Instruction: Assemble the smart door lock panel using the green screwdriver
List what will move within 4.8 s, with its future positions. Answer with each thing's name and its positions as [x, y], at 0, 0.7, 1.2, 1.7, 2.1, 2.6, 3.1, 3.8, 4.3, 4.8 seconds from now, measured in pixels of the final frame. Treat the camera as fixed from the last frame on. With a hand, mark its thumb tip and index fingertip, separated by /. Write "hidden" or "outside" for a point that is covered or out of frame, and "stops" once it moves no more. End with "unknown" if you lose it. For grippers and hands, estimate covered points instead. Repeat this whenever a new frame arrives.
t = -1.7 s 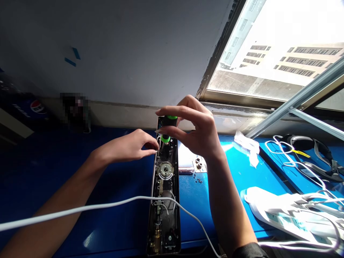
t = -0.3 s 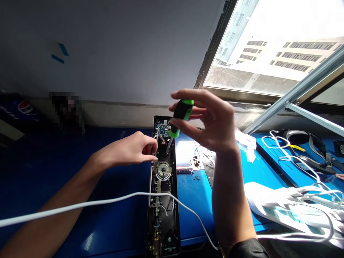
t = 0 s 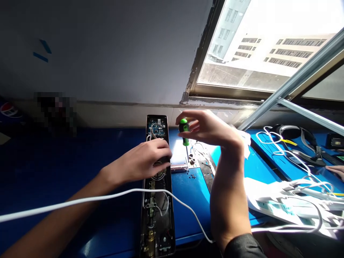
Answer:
green and black screwdriver: [184, 134] [186, 123] [184, 113] [186, 111] [185, 111] [181, 113] [176, 110] [171, 120] [167, 121] [164, 122]
left hand: [168, 163]/[170, 161] [166, 164]/[169, 152] [164, 159]/[165, 155] [161, 156]/[162, 155] [160, 156]/[163, 154] [161, 159]/[162, 156] [162, 157]/[163, 153] [158, 155]/[163, 149] stops
right hand: [181, 136]/[177, 128] [182, 117]/[180, 104] [181, 107]/[185, 93] [182, 103]/[189, 90] [181, 103]/[189, 91] [175, 106]/[181, 90] [171, 114]/[172, 73] [166, 126]/[165, 104] [163, 128]/[158, 107] [158, 125]/[151, 106]

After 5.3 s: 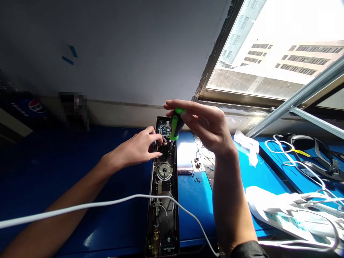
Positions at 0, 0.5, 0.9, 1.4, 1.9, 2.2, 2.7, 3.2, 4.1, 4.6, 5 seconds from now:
right hand: [180, 121]/[167, 106] [178, 130]/[172, 116] [179, 131]/[176, 115] [185, 120]/[177, 110] [184, 122]/[173, 107] [185, 120]/[172, 107] [183, 123]/[173, 104] [178, 127]/[175, 113] [179, 130]/[176, 112] [183, 135]/[173, 115] [182, 134]/[174, 117]

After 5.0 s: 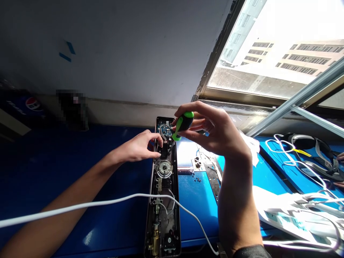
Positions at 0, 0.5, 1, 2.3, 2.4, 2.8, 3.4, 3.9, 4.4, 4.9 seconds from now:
green and black screwdriver: [182, 126] [183, 126] [184, 128] [176, 128] [177, 128] [176, 126] [177, 124] [189, 118] [187, 125] [182, 139]
long black door lock panel: [164, 181] [164, 181] [164, 181] [160, 176] [161, 176] [160, 173] [159, 169] [159, 169] [159, 169] [161, 166]
left hand: [161, 155]/[161, 148] [162, 158]/[160, 149] [164, 158]/[161, 149] [161, 152]/[159, 144] [161, 152]/[159, 144] [160, 150]/[159, 141] [164, 145]/[157, 134] [171, 169]/[163, 141] [174, 177]/[165, 149] [176, 169]/[165, 148]
right hand: [182, 134]/[175, 116] [179, 135]/[174, 116] [177, 137]/[173, 118] [173, 135]/[164, 120] [173, 134]/[164, 120] [172, 133]/[164, 118] [172, 130]/[168, 116] [186, 122]/[183, 105] [181, 128]/[183, 115] [183, 140]/[184, 137]

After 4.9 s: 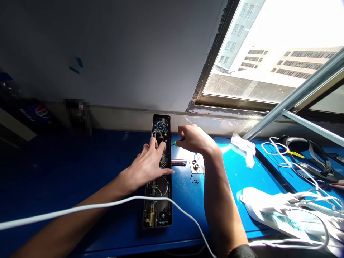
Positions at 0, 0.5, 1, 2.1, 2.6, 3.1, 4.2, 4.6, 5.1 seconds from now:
green and black screwdriver: [179, 142] [178, 163] [177, 168] [180, 175] stops
small metal bracket: [195, 165] [195, 165] [195, 165] [195, 165] [198, 164] [195, 162] [157, 157] [160, 158] hidden
left hand: [174, 171]/[164, 151] [174, 171]/[166, 152] [175, 171]/[166, 151] [181, 161]/[179, 165] [187, 170]/[186, 168] [178, 155]/[183, 153] [153, 156]/[159, 150] [157, 159]/[162, 154] [160, 161]/[164, 156]
right hand: [180, 143]/[181, 141] [173, 161]/[171, 156] [176, 164]/[173, 160] [191, 141]/[194, 150] [196, 160]/[197, 159] [195, 164]/[194, 163] [161, 161]/[158, 159] [177, 156]/[181, 158] [176, 168]/[177, 165]

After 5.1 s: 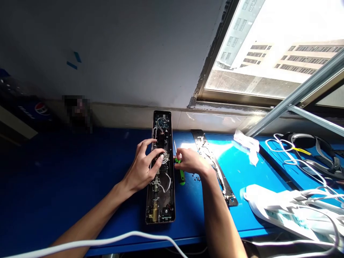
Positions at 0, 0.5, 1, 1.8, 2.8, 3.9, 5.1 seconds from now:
green and black screwdriver: [181, 171] [215, 135] [215, 144] [218, 143] [187, 132] [171, 130] [156, 148]
left hand: [161, 158]/[165, 152] [187, 161]/[191, 159] [189, 173]/[191, 174] [192, 172]/[189, 171] [160, 164]/[162, 161] [151, 155]/[151, 146] [157, 159]/[154, 142]
right hand: [177, 165]/[179, 162] [207, 133]/[217, 125] [205, 140]/[212, 136] [206, 139]/[217, 135] [180, 126]/[193, 114] [170, 135]/[179, 103] [161, 144]/[145, 128]

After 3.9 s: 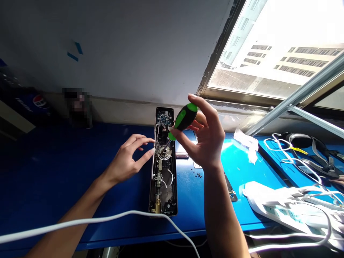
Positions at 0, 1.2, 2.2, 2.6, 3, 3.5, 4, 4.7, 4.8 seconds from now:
green and black screwdriver: [180, 124] [165, 141] [167, 144] [165, 145] [165, 143] [163, 144] [163, 144] [212, 133] [213, 137]
left hand: [154, 151]/[154, 142] [160, 156]/[156, 139] [159, 155]/[158, 142] [159, 156]/[158, 143] [159, 155]/[159, 146] [159, 155]/[159, 145] [159, 156]/[159, 151] [166, 154]/[172, 144] [177, 159]/[184, 153]
right hand: [177, 131]/[188, 98] [169, 139]/[153, 122] [165, 147]/[159, 130] [161, 147]/[157, 129] [159, 146]/[155, 128] [169, 143]/[152, 123] [163, 150]/[150, 129] [204, 133]/[216, 109] [207, 137]/[213, 116]

